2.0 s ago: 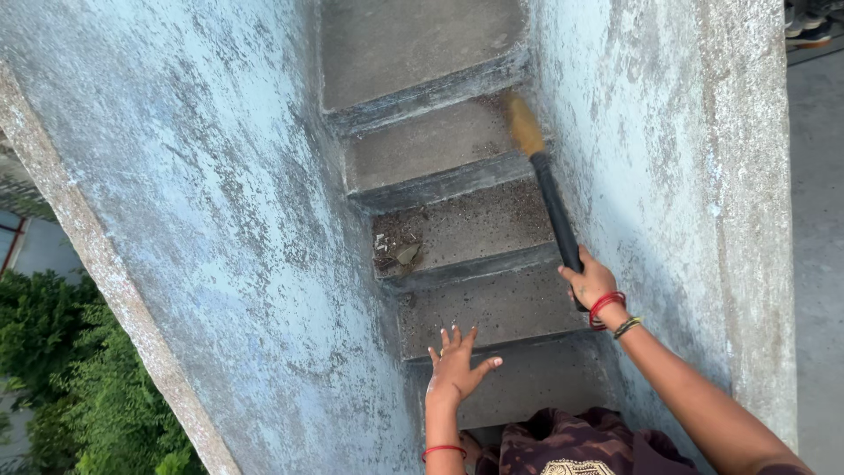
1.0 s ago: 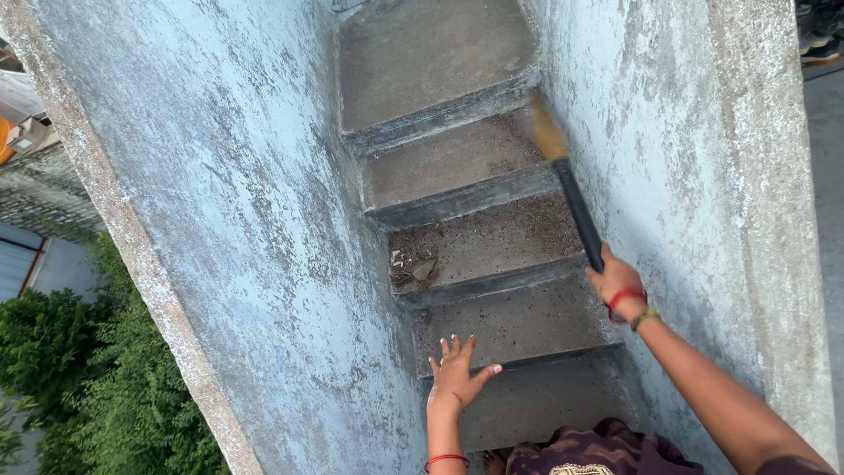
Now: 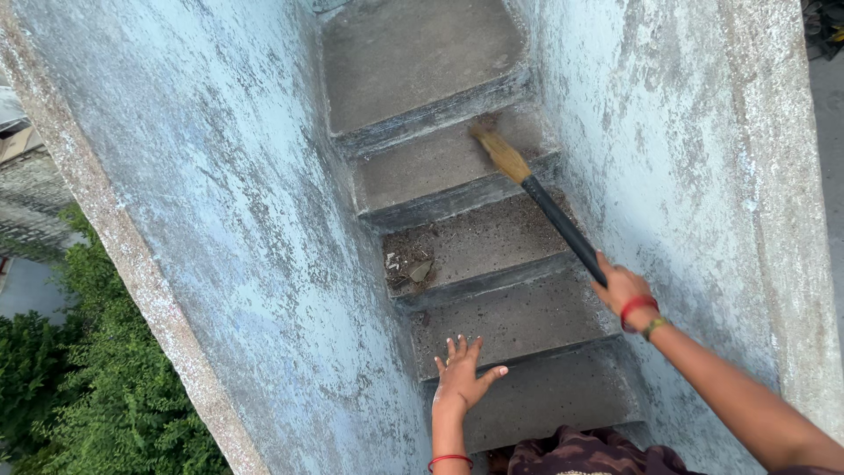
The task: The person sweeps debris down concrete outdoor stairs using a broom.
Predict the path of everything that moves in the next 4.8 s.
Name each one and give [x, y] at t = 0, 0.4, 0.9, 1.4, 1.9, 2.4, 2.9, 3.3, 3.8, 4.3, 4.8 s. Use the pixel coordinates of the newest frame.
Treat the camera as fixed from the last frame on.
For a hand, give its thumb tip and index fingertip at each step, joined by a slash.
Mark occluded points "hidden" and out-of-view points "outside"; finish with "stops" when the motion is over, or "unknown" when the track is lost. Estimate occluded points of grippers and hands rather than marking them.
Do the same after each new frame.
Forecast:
grass broom with black handle: [545, 201] [574, 204] [578, 216] [553, 217] [544, 172] [519, 168] [534, 148] [538, 152] [547, 156] [534, 171] [540, 190]
right hand: [595, 285]/[602, 252] [608, 290]/[619, 254] [622, 316]/[631, 281] [609, 311]/[614, 274] [585, 240]/[590, 208] [593, 215]/[578, 189] [613, 177]/[590, 159] [610, 176]/[589, 162] [595, 193]/[589, 178] [596, 221]/[588, 198] [603, 253]/[600, 226]

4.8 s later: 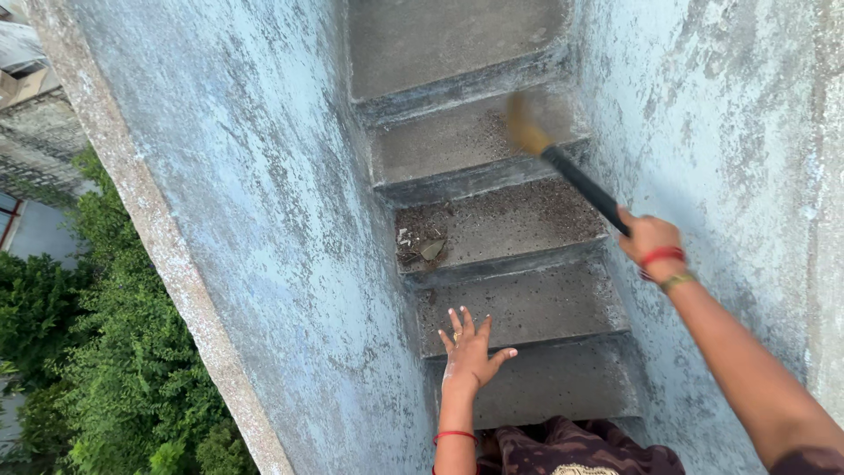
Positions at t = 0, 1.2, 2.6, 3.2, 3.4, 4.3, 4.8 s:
grass broom with black handle: [566, 168] [592, 195] [569, 183] [567, 207] [576, 248] [601, 188] [572, 162]
left hand: [517, 354]/[485, 316] [523, 352]/[490, 315] [518, 356]/[486, 319] [510, 367]/[480, 326] [505, 369]/[476, 328] [489, 367]/[463, 328] [488, 361]/[458, 326]
right hand: [624, 238]/[625, 210] [626, 286]/[643, 260] [668, 227]/[648, 201] [645, 270]/[632, 240] [677, 325]/[670, 290] [650, 290]/[663, 258] [613, 244]/[622, 215]

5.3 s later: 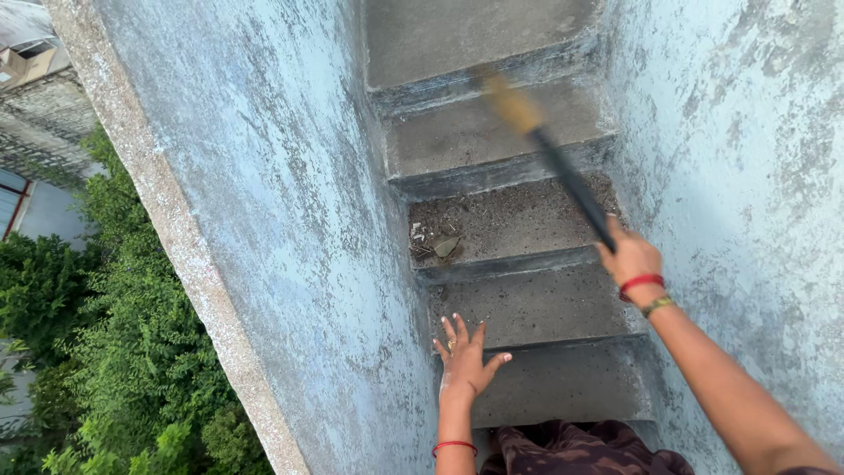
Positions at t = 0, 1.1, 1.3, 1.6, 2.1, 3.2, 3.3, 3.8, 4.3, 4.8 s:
grass broom with black handle: [554, 156] [520, 199] [607, 169] [555, 203] [613, 197] [421, 212] [430, 208] [431, 194] [455, 211] [464, 231]
left hand: [511, 358]/[479, 324] [537, 352]/[504, 315] [529, 355]/[496, 317] [526, 357]/[494, 317] [483, 339]/[458, 293] [457, 331]/[433, 274] [458, 325]/[436, 267] [458, 321]/[434, 264] [453, 291]/[425, 241] [459, 293]/[425, 257]
right hand: [597, 248]/[607, 219] [583, 265]/[586, 234] [644, 266]/[655, 235] [598, 284]/[607, 253] [629, 281]/[649, 254] [457, 285]/[472, 260] [457, 276]/[467, 261] [439, 271]/[452, 258] [445, 286]/[460, 274] [466, 316]/[483, 299]

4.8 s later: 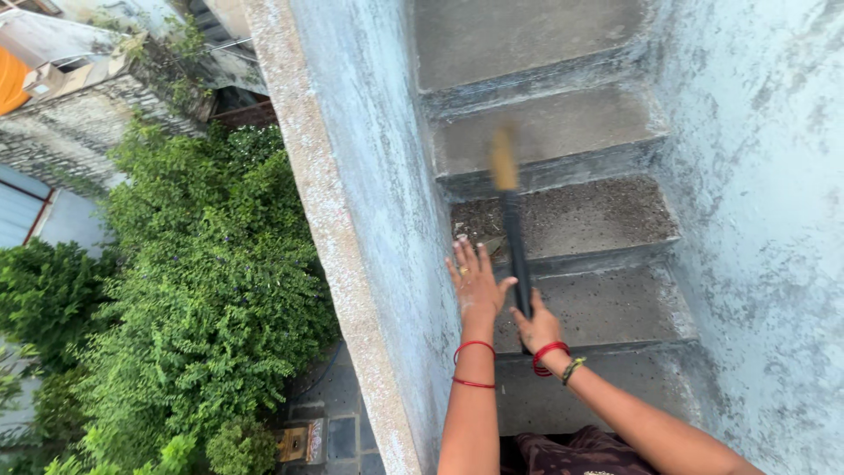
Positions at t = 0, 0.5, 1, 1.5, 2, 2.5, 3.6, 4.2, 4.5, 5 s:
grass broom with black handle: [512, 219] [557, 215] [514, 180] [469, 200] [546, 193] [594, 176] [510, 210] [550, 193] [614, 172] [612, 161]
left hand: [514, 278]/[477, 243] [497, 297]/[473, 270] [515, 310]/[481, 279] [518, 312]/[485, 281] [513, 315]/[477, 285] [518, 314]/[483, 284] [538, 312]/[503, 281] [543, 310]/[507, 279] [552, 308]/[515, 274] [561, 303]/[523, 269]
right hand: [515, 305]/[531, 288] [546, 291]/[551, 286] [539, 232]/[546, 221] [508, 256]/[517, 234] [539, 268]/[555, 250] [588, 239]/[594, 236] [555, 284]/[564, 255] [581, 270]/[590, 243] [621, 238]/[629, 219] [604, 227]/[608, 220]

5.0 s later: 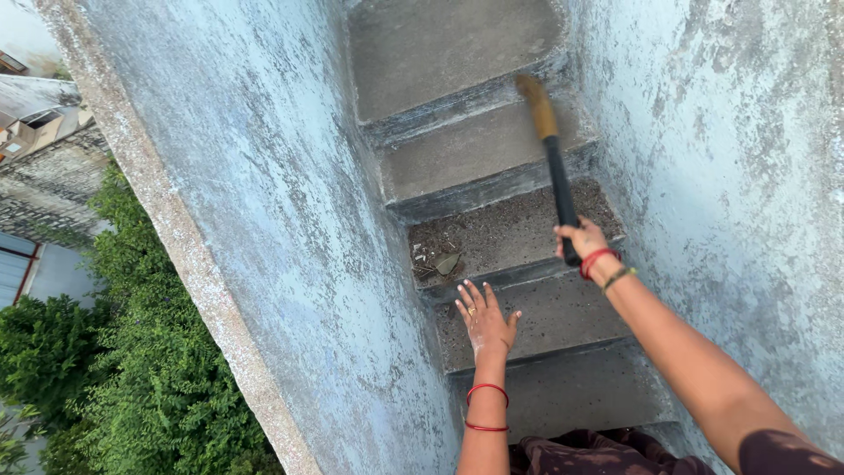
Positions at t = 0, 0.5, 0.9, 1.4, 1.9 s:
grass broom with black handle: [555, 165] [564, 149] [575, 205] [538, 205] [485, 232]
left hand: [520, 313]/[481, 283] [521, 310]/[484, 281] [507, 301]/[470, 276] stops
right hand: [556, 231]/[561, 222] [554, 212]/[558, 211] [543, 264]/[542, 268] [551, 267]/[553, 261] [514, 298]/[520, 271]

